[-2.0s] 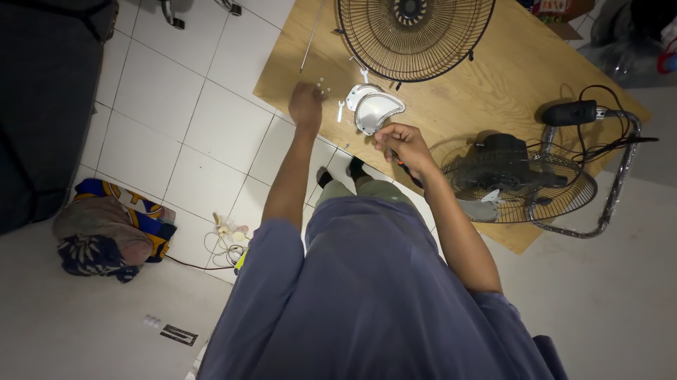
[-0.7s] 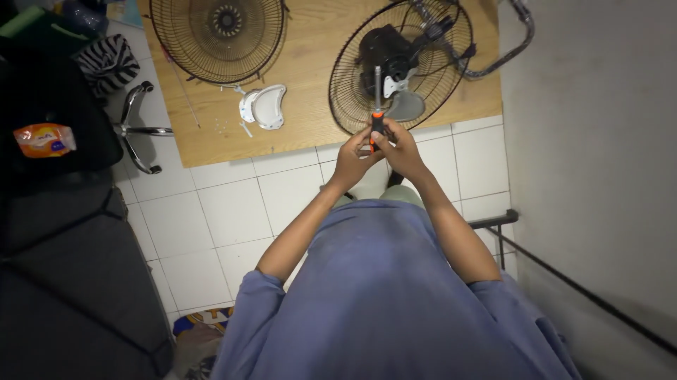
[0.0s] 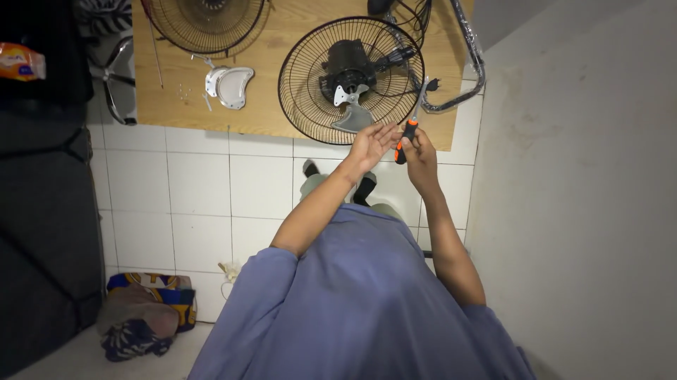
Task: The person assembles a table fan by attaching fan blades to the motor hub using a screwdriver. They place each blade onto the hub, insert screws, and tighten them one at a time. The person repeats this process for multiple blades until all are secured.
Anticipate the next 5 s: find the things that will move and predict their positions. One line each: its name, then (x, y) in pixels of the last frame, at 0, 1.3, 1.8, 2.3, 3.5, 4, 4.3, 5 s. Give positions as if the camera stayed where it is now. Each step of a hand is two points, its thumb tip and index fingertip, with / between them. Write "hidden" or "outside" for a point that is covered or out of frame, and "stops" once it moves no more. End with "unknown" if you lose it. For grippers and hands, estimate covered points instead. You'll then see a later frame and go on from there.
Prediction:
orange and black screwdriver: (411, 123) (401, 138) (386, 120) (382, 118) (382, 113) (383, 113) (383, 112) (380, 117)
silver fan blade on hub: (353, 116) (349, 57) (355, 56) (361, 57) (379, 65) (380, 66) (380, 66) (382, 72)
left hand: (379, 125)/(391, 124) (349, 100)/(341, 83) (358, 91)/(351, 76) (356, 93)/(353, 79) (355, 87)/(356, 80) stops
right hand: (404, 139)/(402, 129) (399, 153)/(403, 144) (388, 130)/(393, 119) (384, 128)/(389, 120) (383, 123)/(389, 113) (384, 123)/(389, 113) (385, 123)/(389, 110) (388, 123)/(381, 126)

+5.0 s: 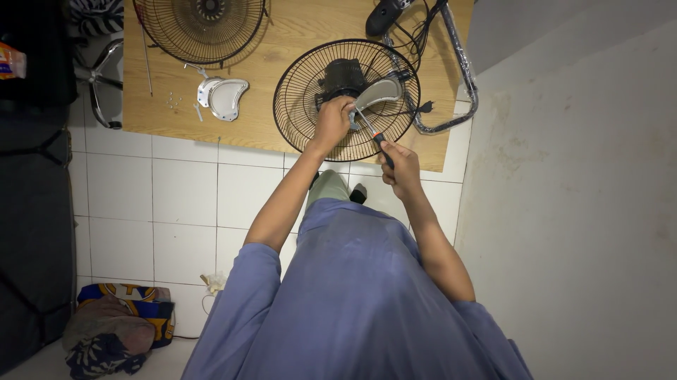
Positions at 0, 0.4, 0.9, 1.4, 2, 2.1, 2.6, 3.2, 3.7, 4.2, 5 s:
right hand: (385, 143)/(378, 145) (378, 147)/(373, 143) (376, 147)/(372, 140) (373, 150)/(377, 135) (384, 142)/(384, 133) (381, 151)/(388, 134) (395, 143)/(393, 139) (388, 150)/(395, 141) (378, 153)/(385, 139) (382, 156)/(386, 139) (392, 144)/(393, 141)

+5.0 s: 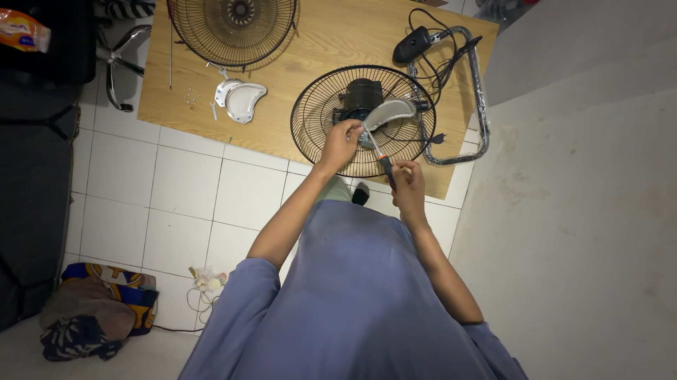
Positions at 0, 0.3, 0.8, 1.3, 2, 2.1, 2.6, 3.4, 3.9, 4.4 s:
orange and black screwdriver: (383, 159) (383, 158) (384, 159) (385, 166) (385, 168) (384, 168) (386, 165) (390, 155) (392, 155) (397, 151)
right hand: (395, 167)/(396, 164) (394, 168)/(397, 164) (395, 171)/(395, 165) (407, 165)/(385, 173) (391, 177)/(386, 171) (397, 169)/(386, 174) (393, 174)/(393, 164) (393, 170)/(406, 160) (402, 169)/(414, 156) (407, 167)/(418, 154)

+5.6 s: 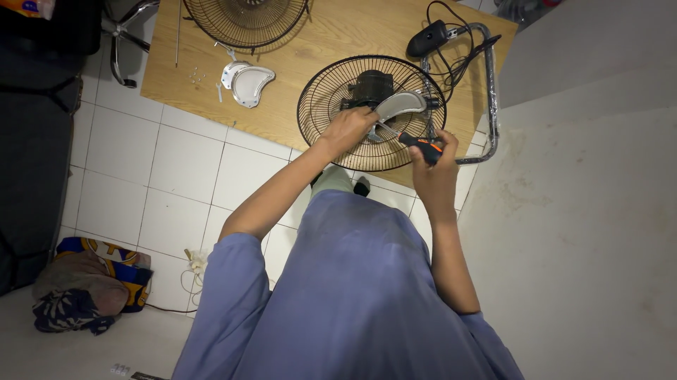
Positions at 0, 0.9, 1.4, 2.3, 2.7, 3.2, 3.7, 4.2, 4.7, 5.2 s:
orange and black screwdriver: (407, 139) (406, 138) (407, 140) (381, 147) (323, 135) (232, 96) (195, 80) (201, 73) (279, 111) (393, 173)
left hand: (370, 126)/(377, 117) (369, 120)/(374, 116) (373, 121)/(376, 115) (319, 137)/(319, 129) (242, 134)/(245, 125) (147, 85)/(145, 84) (171, 74)/(171, 73) (148, 69)/(146, 59) (241, 93)/(240, 78) (370, 141)/(368, 110)
right hand: (413, 150)/(436, 135) (409, 149)/(426, 134) (414, 153)/(423, 145) (402, 156)/(409, 147) (344, 138)/(348, 128) (250, 97)/(255, 89) (210, 83)/(217, 77) (219, 80)/(226, 74) (295, 137)/(287, 117) (391, 191)/(396, 181)

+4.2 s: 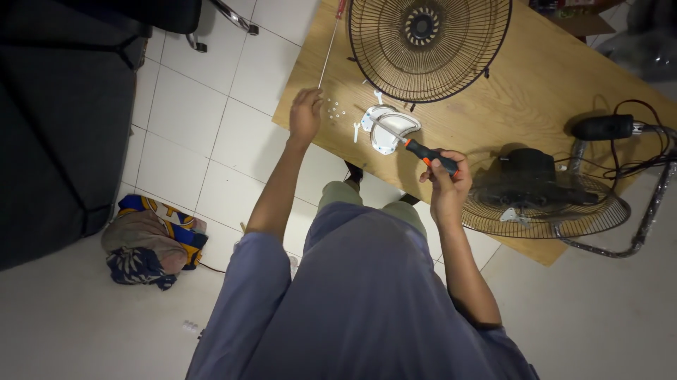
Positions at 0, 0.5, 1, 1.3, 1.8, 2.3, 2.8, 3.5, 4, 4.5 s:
orange and black screwdriver: (413, 146) (510, 222) (591, 293) (574, 285) (567, 274) (578, 279) (572, 277) (574, 281) (581, 279) (610, 297)
silver fan blade on hub: (563, 198) (563, 198) (563, 198) (567, 197) (565, 198) (565, 201) (558, 197) (557, 201) (560, 193) (552, 182)
left hand: (320, 101)/(320, 90) (461, 184)/(468, 171) (572, 252)/(585, 222) (564, 243)/(583, 226) (566, 242)/(574, 233) (568, 243)/(576, 235) (559, 230)/(556, 229) (564, 231)/(568, 231) (566, 231)/(565, 227) (556, 226)/(556, 220)
right hand: (436, 161)/(443, 155) (525, 257)/(514, 228) (586, 312)/(589, 298) (572, 301)/(573, 291) (565, 289)/(567, 279) (592, 296)/(574, 277) (575, 289)/(565, 278) (568, 291)/(580, 280) (593, 294)/(592, 283) (602, 307)/(623, 307)

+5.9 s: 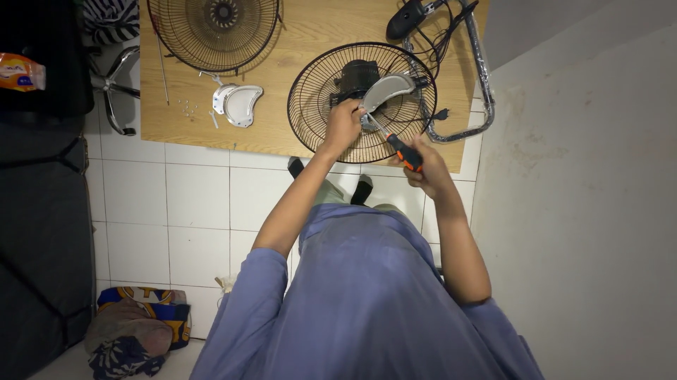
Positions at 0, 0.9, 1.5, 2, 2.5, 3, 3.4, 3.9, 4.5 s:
orange and black screwdriver: (394, 140) (395, 144) (398, 139) (400, 137) (398, 135) (401, 128) stops
left hand: (363, 110)/(365, 104) (367, 110)/(370, 103) (366, 109)/(370, 103) (365, 104)/(370, 99) (365, 100)/(366, 89) (366, 110)/(377, 95) stops
right hand: (418, 136)/(398, 144) (408, 148)/(400, 147) (402, 148)/(413, 140) (402, 147)/(412, 136) (423, 139)/(411, 138) (415, 136)/(414, 134) (417, 138)/(419, 132) (412, 140)/(421, 131) (408, 141)/(429, 125)

